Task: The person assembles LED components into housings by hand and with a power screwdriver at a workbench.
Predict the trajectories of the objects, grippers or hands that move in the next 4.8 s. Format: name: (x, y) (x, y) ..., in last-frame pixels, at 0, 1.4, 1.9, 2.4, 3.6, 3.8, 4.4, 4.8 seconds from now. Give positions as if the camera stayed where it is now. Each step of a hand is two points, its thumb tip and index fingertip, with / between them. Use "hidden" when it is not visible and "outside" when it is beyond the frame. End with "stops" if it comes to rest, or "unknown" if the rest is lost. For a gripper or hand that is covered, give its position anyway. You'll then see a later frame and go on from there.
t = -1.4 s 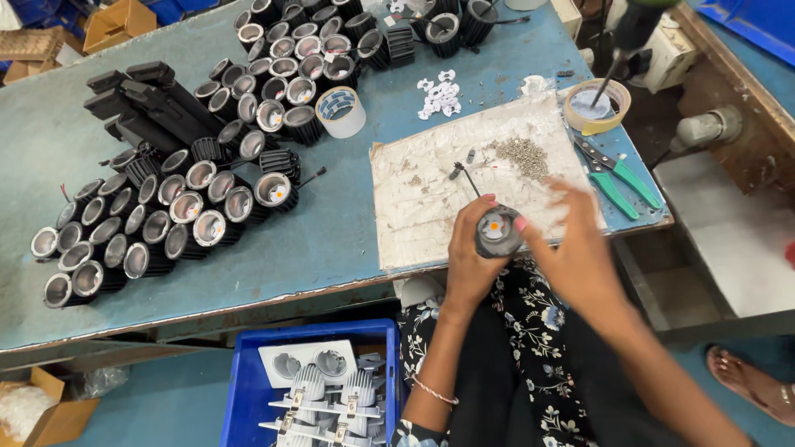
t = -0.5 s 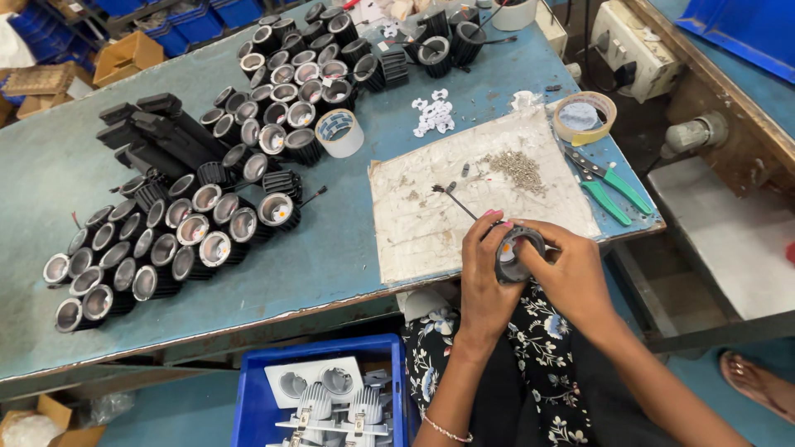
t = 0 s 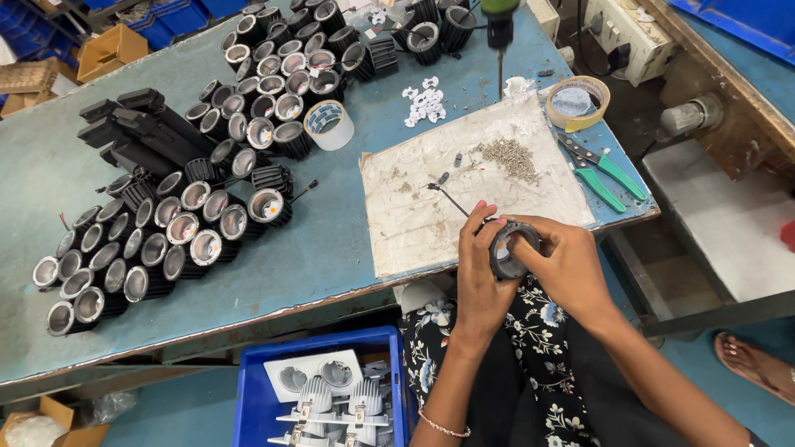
black finned LED housing with wire: (513, 250) (487, 243) (479, 248) (474, 251) (477, 228) (469, 226) (475, 222) (478, 222)
left hand: (528, 261)/(502, 220) (475, 248)/(463, 223) (485, 243)/(468, 217) (486, 245)/(468, 226) (504, 243)/(433, 191) (499, 236)/(440, 190) (485, 244)/(477, 211) (485, 244)/(483, 223)
right hand: (513, 242)/(507, 220) (503, 246)/(494, 218) (498, 254)/(489, 225) (493, 264)/(486, 228) (462, 206)/(457, 203) (483, 215)/(478, 208) (494, 246)/(487, 232) (479, 172)/(465, 160)

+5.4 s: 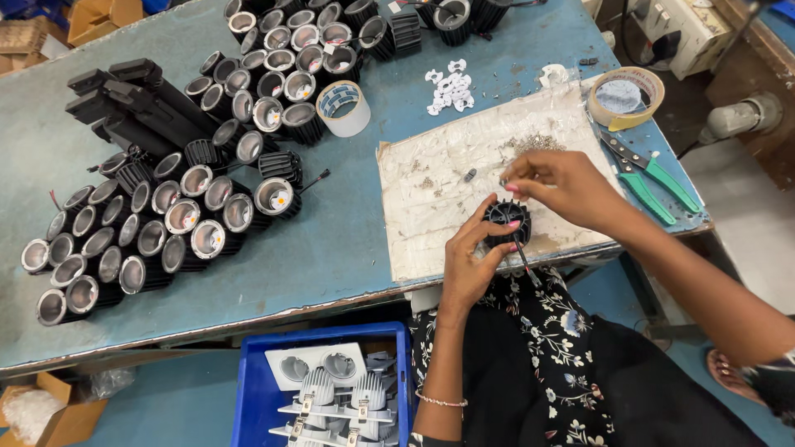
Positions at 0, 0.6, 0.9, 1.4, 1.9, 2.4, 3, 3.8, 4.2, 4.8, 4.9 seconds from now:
small dark wire clip: (506, 185) (507, 211) (506, 211) (506, 211) (507, 211) hidden hidden hidden hidden hidden hidden
left hand: (513, 248)/(514, 228) (513, 248)/(516, 226) (513, 248)/(514, 228) (497, 218)/(502, 204) (498, 222)/(502, 207) stops
right hand: (514, 188)/(508, 178) (520, 213)/(516, 206) (523, 219)/(511, 209) (515, 223)/(517, 214) (518, 221)/(516, 207) (517, 221)/(517, 214) (427, 174)/(424, 165) (578, 112)/(573, 114) (669, 56)/(662, 56) (591, 44)/(599, 44) (570, 48)/(582, 49)

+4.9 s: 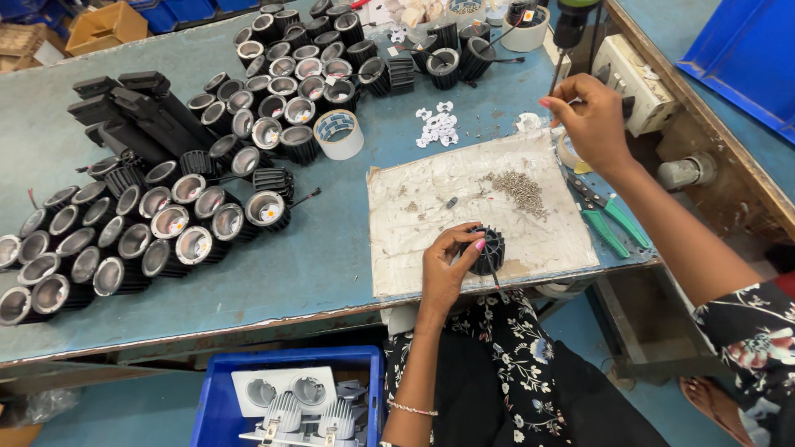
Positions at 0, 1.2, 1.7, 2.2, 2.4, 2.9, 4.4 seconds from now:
green power screwdriver: (574, 15) hidden (578, 82) (540, 116) (517, 123) (500, 128) (481, 135)
left hand: (480, 244)/(481, 237) (473, 243)/(475, 236) (472, 244)/(474, 235) (476, 244)/(478, 234) (479, 244)/(480, 235) (480, 244)/(481, 235) (488, 268)/(475, 238)

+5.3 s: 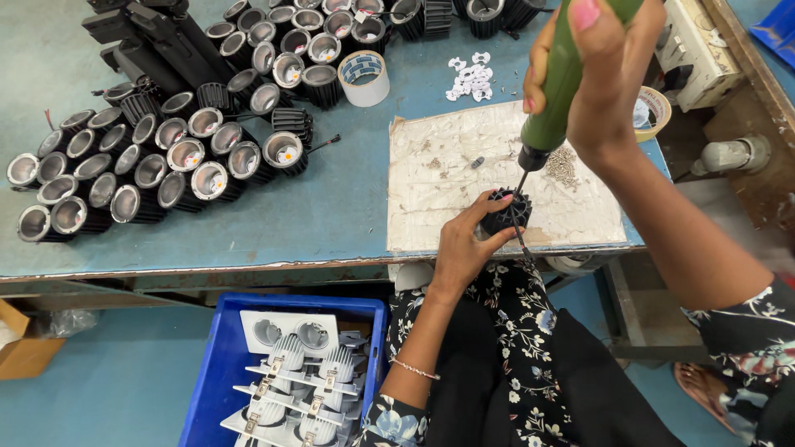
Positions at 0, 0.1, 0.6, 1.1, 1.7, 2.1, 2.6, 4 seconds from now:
green power screwdriver: (562, 72) (569, 64) (614, 32) (627, 27) (784, 55) outside outside (765, 162)
left hand: (518, 234)/(508, 199) (518, 234)/(508, 198) (525, 204)/(513, 173) (464, 151)/(455, 136) (561, 180)/(572, 171) (580, 180)/(591, 170) (584, 145)/(585, 144) (566, 283)/(561, 274)
right hand: (593, 9)/(566, 52) outside/(573, 37) outside/(618, 1) outside outside/(772, 24) outside outside/(792, 54) outside/(720, 140)

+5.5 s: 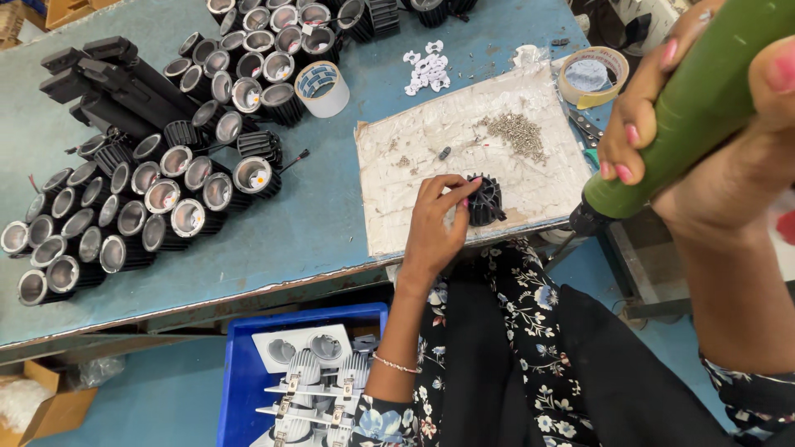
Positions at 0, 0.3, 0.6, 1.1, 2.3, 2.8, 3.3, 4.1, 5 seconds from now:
black finned LED housing with wire: (481, 200) (482, 202) (481, 199) (485, 202) (479, 194) (479, 196) (470, 195) (456, 188) (461, 188)
green power screwdriver: (689, 99) (678, 100) (670, 76) (595, 56) (641, 60) (619, 50) (572, 40) (544, 93) (524, 56)
left hand: (469, 201)/(478, 182) (480, 193)/(480, 182) (483, 192)/(481, 181) (492, 218)/(485, 186) (493, 209)/(474, 174) (476, 194)/(479, 181) (476, 193)/(475, 181) (475, 194)/(469, 182) (490, 213)/(474, 183)
right hand: (784, 73)/(669, 97) (772, 85)/(659, 89) (763, 14)/(654, 58) outside/(598, 18) outside/(648, 17) outside/(627, 12) (634, 7)/(580, 47) (544, 46)/(561, 68) (564, 12)/(523, 27)

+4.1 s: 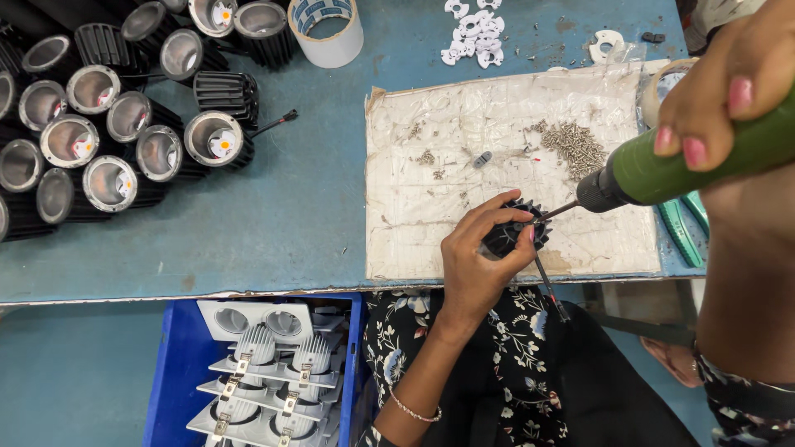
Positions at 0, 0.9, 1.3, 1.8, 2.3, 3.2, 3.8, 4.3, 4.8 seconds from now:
black finned LED housing with wire: (514, 230) (525, 238) (538, 247) (539, 255) (585, 287) stops
green power screwdriver: (708, 151) (754, 115) (761, 145) (772, 141) outside outside outside outside outside
tiny silver screw: hidden hidden hidden hidden hidden (628, 173) (628, 271) stops
left hand: (530, 235)/(527, 217) (542, 262)/(532, 219) (546, 261)/(533, 221) (546, 263)/(534, 224) (567, 207)/(565, 189) (624, 175)/(611, 170) (627, 275)/(623, 237) (627, 275)/(623, 234) (631, 282)/(620, 239)
right hand: (751, 85)/(750, 121) outside/(758, 53) outside/(784, 41) outside outside outside outside outside outside

